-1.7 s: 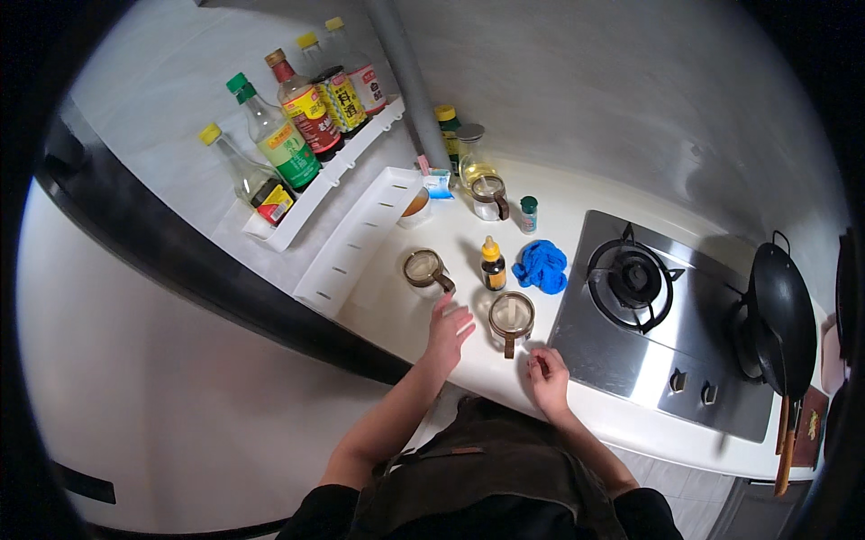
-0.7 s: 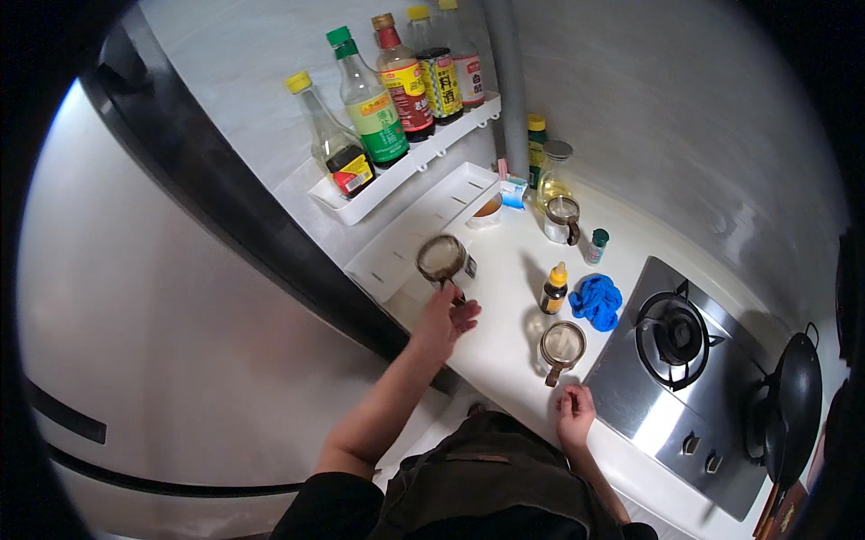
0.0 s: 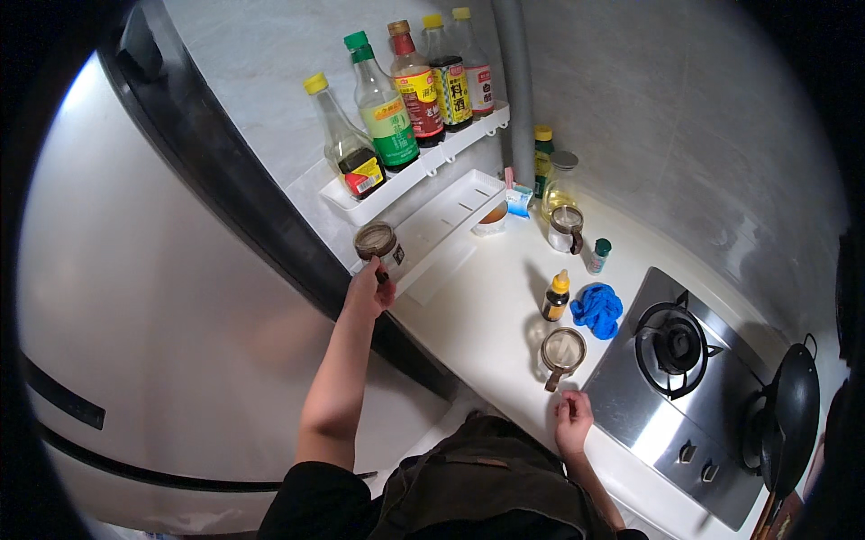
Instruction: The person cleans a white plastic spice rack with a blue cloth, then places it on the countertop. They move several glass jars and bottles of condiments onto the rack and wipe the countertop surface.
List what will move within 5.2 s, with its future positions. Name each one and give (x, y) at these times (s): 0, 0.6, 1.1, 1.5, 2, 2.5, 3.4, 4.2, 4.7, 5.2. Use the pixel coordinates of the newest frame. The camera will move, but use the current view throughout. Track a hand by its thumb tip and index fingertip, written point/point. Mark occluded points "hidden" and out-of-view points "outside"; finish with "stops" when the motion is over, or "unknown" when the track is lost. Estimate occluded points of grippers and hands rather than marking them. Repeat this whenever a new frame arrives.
glass seasoning jar with brown handle: (380, 247) (383, 250) (384, 251) (389, 241) (426, 209) (440, 199) stops
left hand: (373, 255)/(381, 269) (364, 262)/(371, 274) (368, 265)/(375, 276) (374, 253)/(378, 267) (417, 217)/(420, 231) (430, 208)/(428, 221) (562, 258)/(568, 254) (582, 260)/(578, 253) (555, 251)/(545, 249) (491, 205)/(497, 210)

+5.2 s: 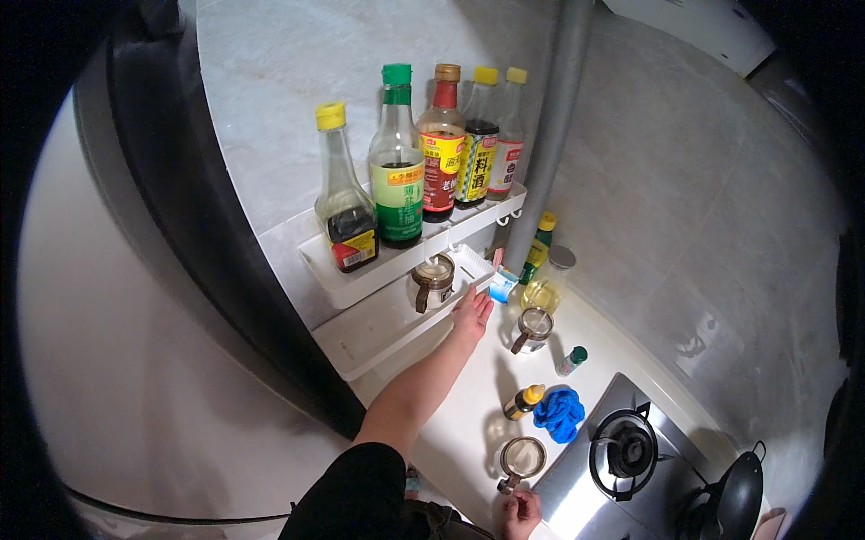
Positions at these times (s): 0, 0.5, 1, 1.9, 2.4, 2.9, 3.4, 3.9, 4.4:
glass jar of white salt with brown handle: (534, 328) (534, 328) (534, 328) (534, 328) (534, 328) (533, 329) (538, 331) (518, 332) (488, 342)
left hand: (472, 283)/(476, 288) (468, 277)/(475, 284) (470, 277)/(475, 284) (468, 278)/(470, 283) (469, 282)/(471, 286) (528, 338)/(522, 332) (547, 357)/(518, 364) (512, 336)/(506, 341) (465, 343)/(468, 345)

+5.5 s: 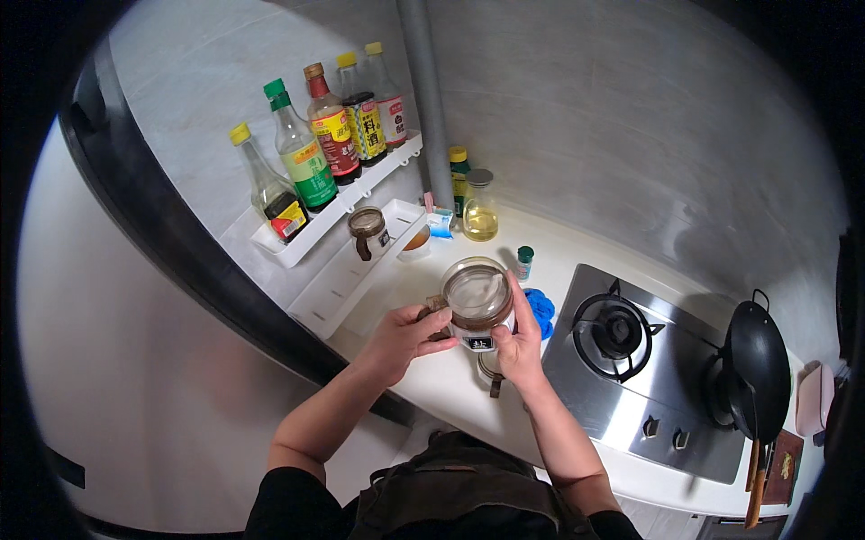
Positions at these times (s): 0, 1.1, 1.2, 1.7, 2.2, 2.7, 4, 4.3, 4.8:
glass jar of white salt with brown handle: (477, 302) (454, 323) (446, 328) (429, 333) (416, 332) (431, 331) (482, 354) (468, 344) (469, 362)
blue cloth: (539, 313) (539, 313) (539, 313) (539, 313) (539, 313) (523, 310) (529, 322) (527, 348) (511, 353)
left hand: (442, 312)/(453, 311) (420, 336)/(431, 338) (411, 341)/(423, 343) (390, 344)/(403, 344) (375, 341)/(395, 341) (385, 336)/(405, 335) (438, 339)/(458, 340) (427, 337)/(447, 334) (420, 351)/(442, 351)
right hand: (486, 330)/(513, 274) (476, 332)/(479, 292) (470, 337)/(472, 302) (462, 328)/(453, 301) (585, 285)/(556, 274) (521, 314)/(531, 291) (531, 317)/(528, 297) (518, 330)/(511, 306) (493, 335)/(478, 325)

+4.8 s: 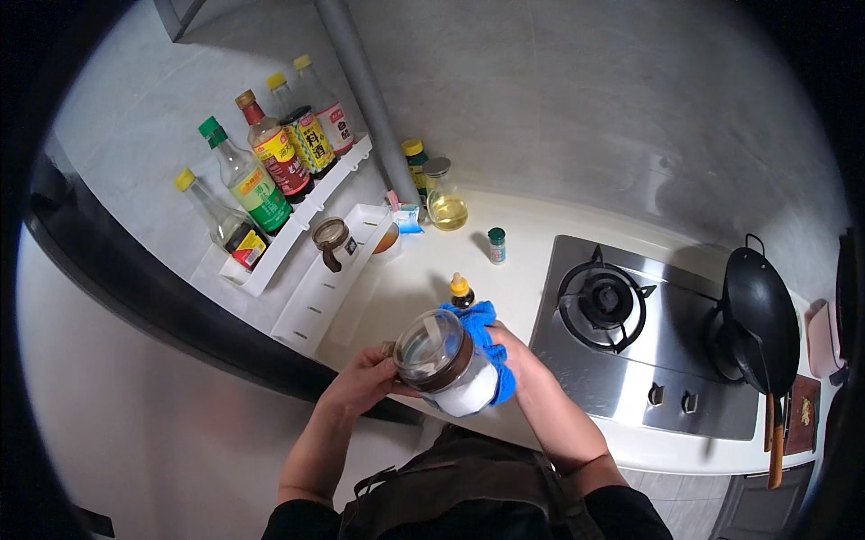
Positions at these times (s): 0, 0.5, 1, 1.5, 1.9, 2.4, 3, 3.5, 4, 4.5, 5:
glass jar of white salt with brown handle: (445, 360) (410, 344) (412, 361) (408, 366) (401, 367) (369, 346) (287, 308) stops
blue cloth: (487, 344) (477, 340) (457, 341) (454, 349) (464, 344) (467, 377) (460, 394) (454, 399) (450, 400) (432, 390) (449, 404)
left hand: (390, 359)/(415, 354) (367, 351)/(386, 346) (367, 370)/(386, 365) (367, 368)/(388, 363) (365, 363)/(379, 361) (332, 363)/(349, 358) (277, 318)/(286, 323) (283, 322)/(289, 331) (286, 322)/(285, 331) (288, 322)/(285, 336) (351, 306)/(342, 299)
right hand: (465, 329)/(450, 321) (486, 320)/(457, 311) (460, 334)/(445, 324) (447, 345)/(432, 333) (459, 331)/(433, 321) (469, 351)/(448, 351) (459, 367)/(439, 371) (454, 372)/(433, 376) (448, 374)/(431, 378) (428, 365)/(411, 364) (433, 408)/(420, 408)

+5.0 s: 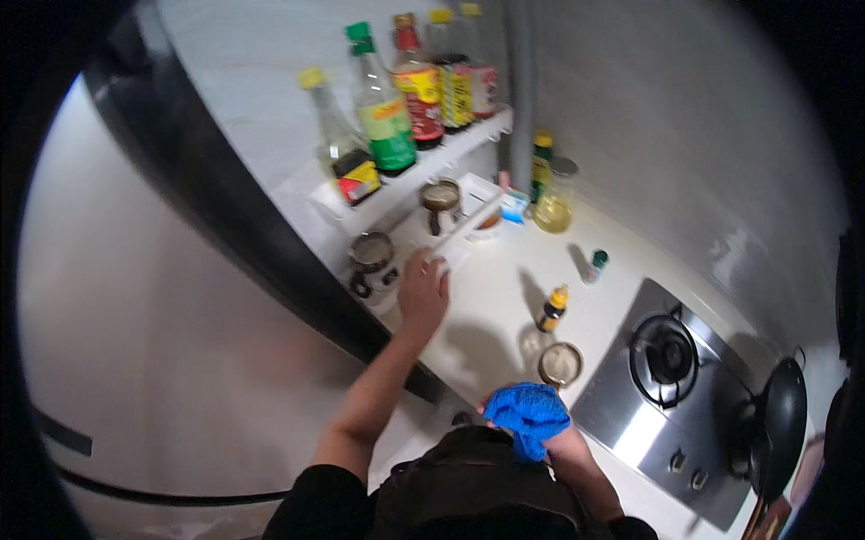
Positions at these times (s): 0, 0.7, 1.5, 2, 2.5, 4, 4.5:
glass seasoning jar with brown handle: (558, 364) (558, 364) (560, 365) (510, 326) (421, 234) (413, 223) (412, 220)
blue cloth: (527, 414) (596, 445) (566, 428) stops
left hand: (444, 276)/(439, 266) (550, 399)/(546, 397) (557, 389)/(555, 387) (509, 354)/(511, 351) (434, 253)/(434, 257) (420, 231)/(419, 236) (446, 236)/(432, 208)
right hand: (510, 413)/(491, 408) (603, 419)/(590, 410) (566, 413)/(559, 398) (576, 412)/(564, 411) stops

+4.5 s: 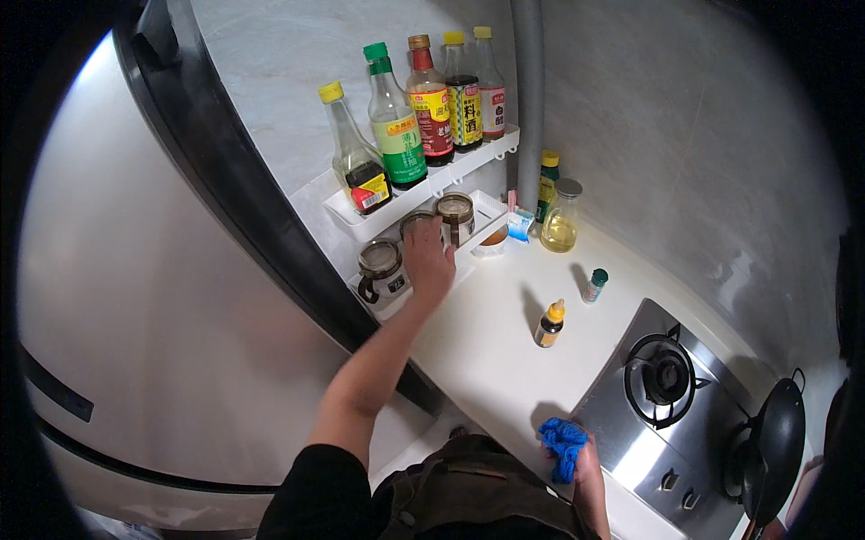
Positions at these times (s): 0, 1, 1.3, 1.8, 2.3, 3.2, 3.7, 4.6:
blue cloth: (564, 445) (559, 446) (558, 445) (559, 446) (553, 444) (551, 380) stops
small dark bottle with yellow cap: (550, 324) (550, 324) (550, 324) (549, 324) (532, 296) (532, 303) (530, 307) (525, 302)
small shaker with green cap: (595, 285) (595, 285) (595, 285) (595, 285) (595, 285) (598, 284) (500, 190) (466, 194)
left hand: (451, 249)/(439, 221) (449, 232)/(460, 211) (511, 277)/(516, 246) (554, 311)/(558, 298) (538, 287)/(540, 271) (537, 309)/(538, 283) (535, 314)/(531, 298) (532, 304)/(525, 288)
right hand: (564, 429)/(553, 429) (559, 432)/(552, 429) (559, 432)/(552, 427) (560, 431)/(552, 428) (556, 427)/(554, 421) (587, 294)/(600, 281) (493, 204)/(508, 185) (507, 237)/(509, 223)

